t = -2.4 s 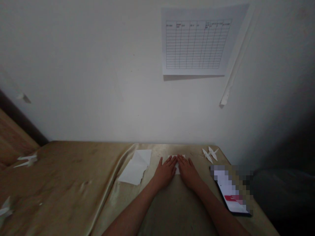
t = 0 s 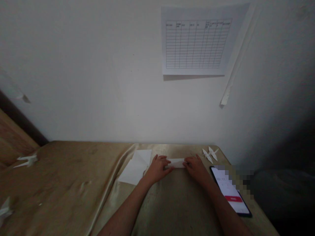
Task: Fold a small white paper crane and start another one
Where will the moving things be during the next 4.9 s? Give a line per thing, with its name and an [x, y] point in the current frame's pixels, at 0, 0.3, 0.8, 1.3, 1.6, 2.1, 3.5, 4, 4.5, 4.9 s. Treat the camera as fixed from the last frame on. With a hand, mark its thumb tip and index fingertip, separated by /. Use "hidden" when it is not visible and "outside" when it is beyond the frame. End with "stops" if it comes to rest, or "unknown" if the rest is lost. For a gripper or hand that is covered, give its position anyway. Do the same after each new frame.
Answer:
left hand: [173, 169]/[172, 166] [171, 166]/[172, 154] [170, 167]/[173, 164] [170, 167]/[173, 164] [170, 166]/[173, 164] [170, 166]/[173, 163] [172, 164]/[172, 164] [174, 166]/[172, 163] [173, 167]/[172, 162] [168, 167]/[170, 161]

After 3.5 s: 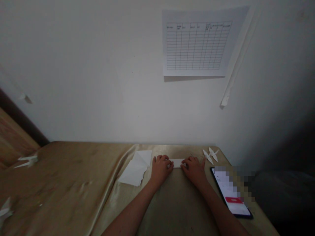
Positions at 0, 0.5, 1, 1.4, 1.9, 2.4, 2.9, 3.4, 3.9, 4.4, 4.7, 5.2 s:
left hand: [173, 165]/[173, 164] [175, 167]/[173, 164] [173, 168]/[172, 163] [169, 168]/[170, 162] [166, 168]/[169, 163] [174, 168]/[170, 162] [174, 168]/[169, 161] [170, 168]/[169, 160] [166, 168]/[169, 161] [173, 168]/[170, 162] [175, 168]/[170, 160] [172, 168]/[169, 160]

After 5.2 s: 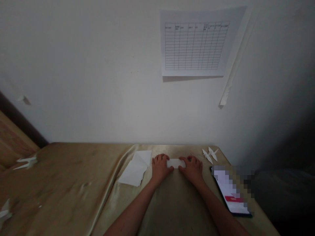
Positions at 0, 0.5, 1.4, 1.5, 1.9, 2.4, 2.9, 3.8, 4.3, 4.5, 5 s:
left hand: [172, 168]/[169, 160] [167, 168]/[168, 161] [165, 169]/[168, 161] [166, 169]/[168, 162] [167, 168]/[168, 158] [167, 169]/[169, 159] [167, 168]/[170, 161] [167, 160]/[169, 163] [170, 173]/[175, 163] [171, 174]/[175, 166] [171, 174]/[173, 165]
right hand: [181, 167]/[181, 158] [184, 168]/[182, 158] [188, 165]/[183, 159] [186, 165]/[183, 159] [186, 166]/[184, 158] [186, 166]/[184, 155] [187, 166]/[184, 157] [183, 165]/[183, 167] [184, 172]/[181, 163] [185, 170]/[181, 162] [182, 168]/[179, 165]

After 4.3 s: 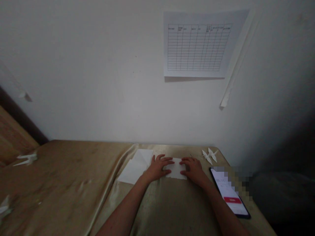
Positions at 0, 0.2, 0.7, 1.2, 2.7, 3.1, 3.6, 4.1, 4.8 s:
left hand: [170, 173]/[174, 164] [170, 174]/[175, 166] [171, 174]/[172, 165] [172, 176]/[172, 165] [168, 167]/[170, 166] stops
right hand: [183, 172]/[180, 164] [184, 170]/[180, 163] [182, 168]/[179, 165] [179, 173]/[175, 166] [179, 166]/[179, 164] stops

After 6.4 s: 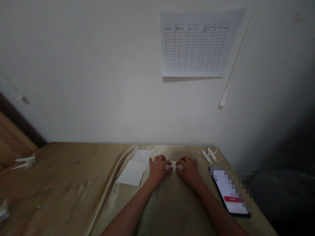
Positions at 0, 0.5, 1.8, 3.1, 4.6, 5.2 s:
left hand: [172, 169]/[171, 164] [172, 170]/[171, 164] [163, 171]/[163, 162] [172, 171]/[167, 162] [173, 171]/[168, 161] [168, 172]/[166, 161]
right hand: [178, 169]/[177, 165] [177, 169]/[178, 166] [187, 171]/[180, 163] [178, 170]/[179, 161] [177, 170]/[179, 161] [181, 171]/[180, 159]

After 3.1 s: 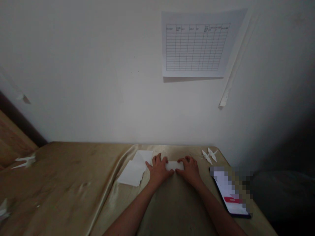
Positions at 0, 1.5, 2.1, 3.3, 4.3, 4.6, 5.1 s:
right hand: [178, 171]/[179, 162] [177, 171]/[179, 162] [181, 171]/[180, 160] [182, 170]/[180, 162] [179, 167]/[178, 168] [178, 165]/[177, 165] [178, 164]/[176, 164]

